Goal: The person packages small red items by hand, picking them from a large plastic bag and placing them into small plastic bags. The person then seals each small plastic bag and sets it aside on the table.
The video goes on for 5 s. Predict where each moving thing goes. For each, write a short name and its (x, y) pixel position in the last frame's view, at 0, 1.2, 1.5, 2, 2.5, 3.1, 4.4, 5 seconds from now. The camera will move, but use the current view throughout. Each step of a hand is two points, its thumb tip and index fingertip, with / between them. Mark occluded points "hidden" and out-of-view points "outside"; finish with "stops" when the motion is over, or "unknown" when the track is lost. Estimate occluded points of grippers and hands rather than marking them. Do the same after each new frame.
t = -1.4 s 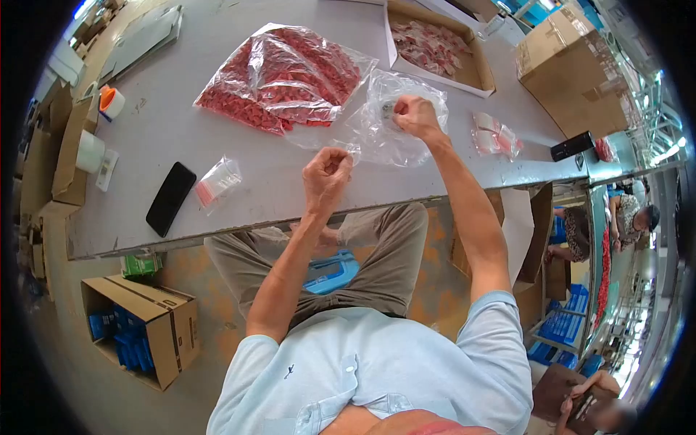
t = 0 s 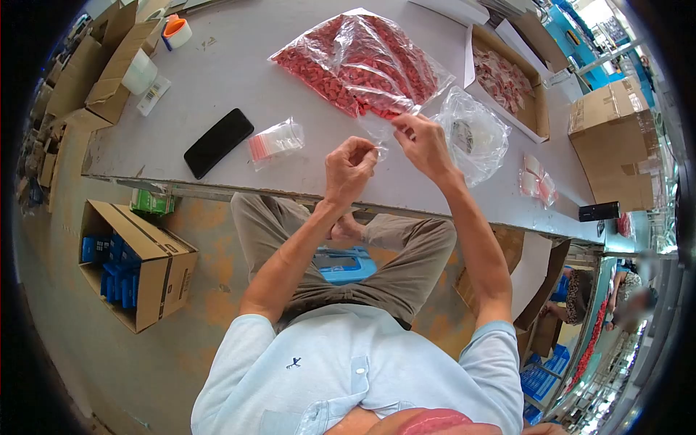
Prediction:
small clear zip bag: (378, 151) (380, 154) (374, 150) (374, 145) (378, 149) (382, 151) (395, 168) (394, 168)
left hand: (374, 151)/(374, 150) (377, 155)/(377, 151) (367, 145)/(367, 145) (369, 147)/(370, 146) (372, 147)/(372, 145) (372, 150)/(373, 148) (391, 165)/(390, 160) (388, 162)/(388, 158)
right hand: (399, 131)/(396, 122) (381, 157)/(384, 148) (383, 143)/(384, 137) (361, 107)/(361, 99) (385, 149)/(387, 142) (395, 148)/(395, 139) (403, 162)/(401, 161) (402, 164)/(401, 163)

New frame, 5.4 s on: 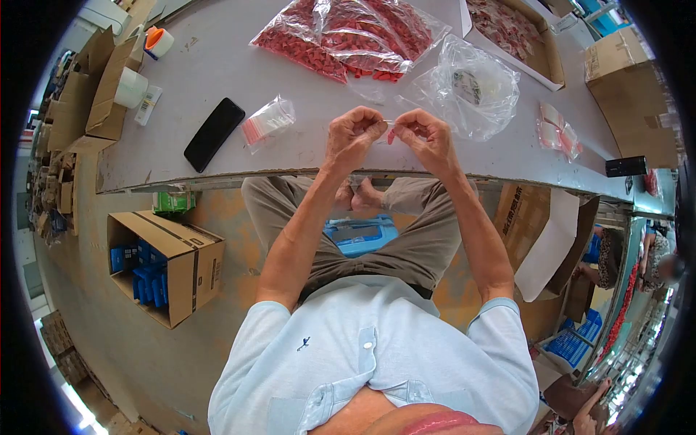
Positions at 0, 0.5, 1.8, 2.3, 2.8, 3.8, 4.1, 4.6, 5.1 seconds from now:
small clear zip bag: (390, 132) (390, 132) (388, 134) (394, 143) (496, 55) hidden hidden hidden hidden
left hand: (382, 126)/(382, 122) (380, 126)/(382, 120) (386, 131)/(386, 129) (386, 133)/(385, 134) (385, 124)/(386, 121) (276, 144)/(270, 133) (279, 145)/(270, 135) (278, 145)/(270, 131) (279, 145)/(269, 129)
right hand: (398, 125)/(398, 124) (396, 128)/(396, 124) (401, 128)/(398, 125) (402, 137)/(402, 134) (512, 59)/(506, 54) (285, 106)/(287, 96) (282, 109)/(288, 103) (281, 106)/(292, 102) (298, 90)/(297, 91)

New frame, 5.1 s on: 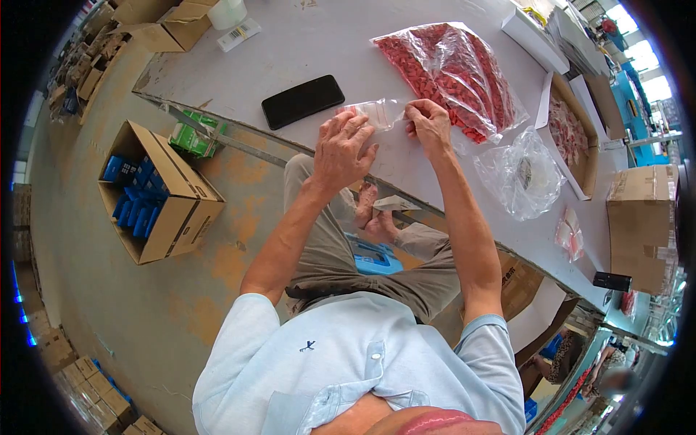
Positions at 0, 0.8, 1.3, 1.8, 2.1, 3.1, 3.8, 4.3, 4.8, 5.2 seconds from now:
small clear zip bag: (395, 115) (434, 130) (389, 140) (465, 193) (472, 179) (493, 205) stops
left hand: (372, 147)/(372, 129) (423, 133)/(422, 134) (379, 135)/(378, 139) (458, 183)/(459, 179) (470, 181)/(464, 181) (485, 203)/(483, 201) (483, 220)/(485, 217) stops
right hand: (405, 109)/(403, 109) (448, 137)/(446, 139) (426, 124)/(442, 114) (479, 200)/(476, 204) (488, 245)/(486, 240) (492, 220)/(493, 216) (497, 223)/(491, 218) (497, 224)/(496, 222) (499, 227)/(501, 225) (497, 224)/(496, 221)

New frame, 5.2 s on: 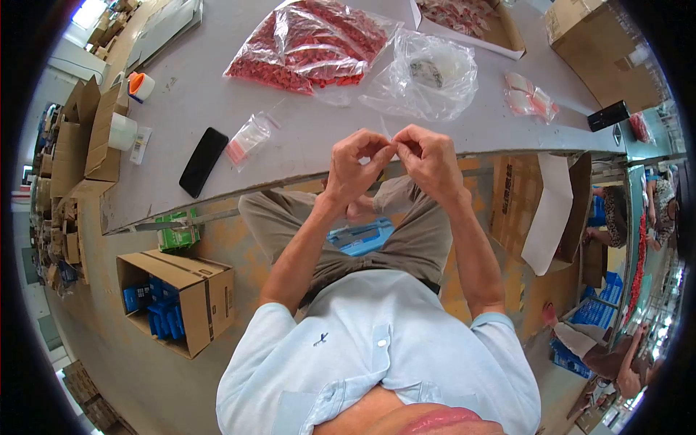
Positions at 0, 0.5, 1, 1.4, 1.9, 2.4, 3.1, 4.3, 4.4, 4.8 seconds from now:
small clear zip bag: (387, 130) (392, 140) (389, 133) (398, 137) (397, 138) (387, 143) (386, 148) (389, 122) (388, 117) (384, 120)
left hand: (388, 150)/(388, 144) (384, 148)/(383, 146) (384, 146)/(382, 141) (391, 148)/(391, 143) (387, 139)/(386, 139) (378, 142)/(379, 140) (382, 144)/(381, 144) (376, 125)/(376, 124) stops
right hand: (398, 143)/(397, 141) (397, 149)/(396, 149) (396, 140)/(395, 141) (402, 145)/(410, 147) (405, 140)/(406, 145) (395, 146)/(398, 149) (393, 152)/(396, 150) (430, 107)/(428, 104) (445, 79)/(441, 76) (418, 69)/(412, 61)

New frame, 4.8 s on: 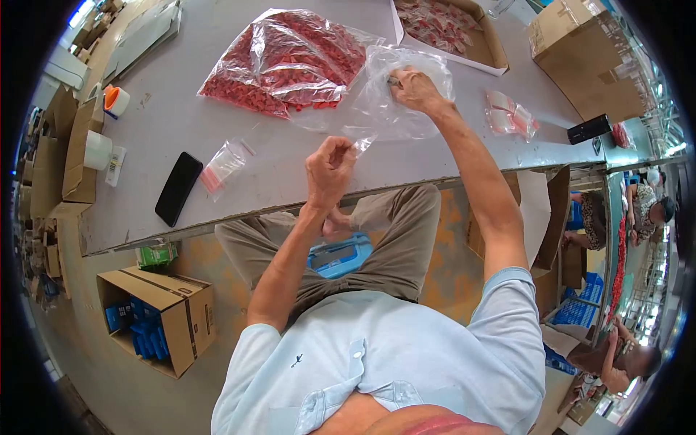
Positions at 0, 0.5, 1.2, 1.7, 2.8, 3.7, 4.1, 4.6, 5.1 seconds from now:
small clear zip bag: (362, 146) (363, 141) (363, 138) (360, 137) (355, 136) (349, 137) (353, 135) stops
right hand: (398, 87)/(392, 78) (406, 82)/(400, 79) (392, 92)/(393, 84) (407, 84)/(405, 84) (408, 87)/(405, 85) (355, 138)/(355, 136) (358, 142)/(359, 133) (366, 142)/(366, 136) (365, 142)/(371, 142)

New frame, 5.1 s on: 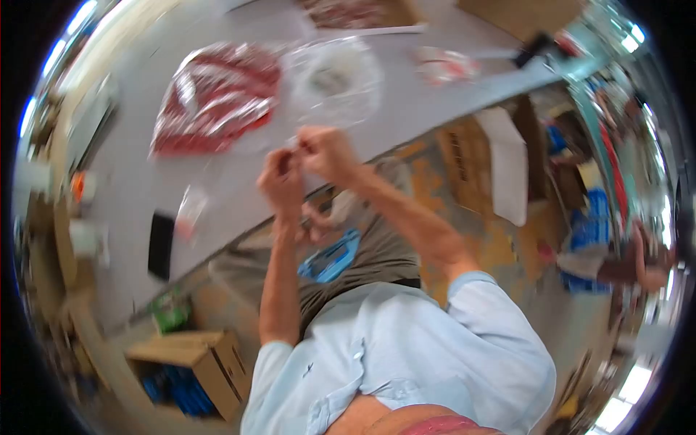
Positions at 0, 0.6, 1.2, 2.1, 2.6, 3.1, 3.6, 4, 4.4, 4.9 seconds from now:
small clear zip bag: (293, 145) (294, 149) (298, 145) (288, 146) (292, 148) (290, 156) (292, 158) (265, 160) (261, 159) (250, 161)
left hand: (290, 157)/(289, 151) (293, 157)/(291, 154) (289, 154)/(288, 152) (288, 155)/(288, 152) (280, 156)/(283, 155) (280, 159)/(283, 165) (277, 159)/(282, 167) (257, 164)/(259, 165) (254, 166)/(255, 166) (244, 166)/(246, 166)
right hand: (301, 147)/(307, 145) (298, 149)/(298, 141) (326, 86)/(321, 81) (293, 150)/(289, 142) (303, 137)/(303, 135) (299, 156)/(299, 150) (306, 145)/(308, 146) (261, 130)/(256, 128) (249, 129)/(249, 125) (239, 135)/(236, 130)

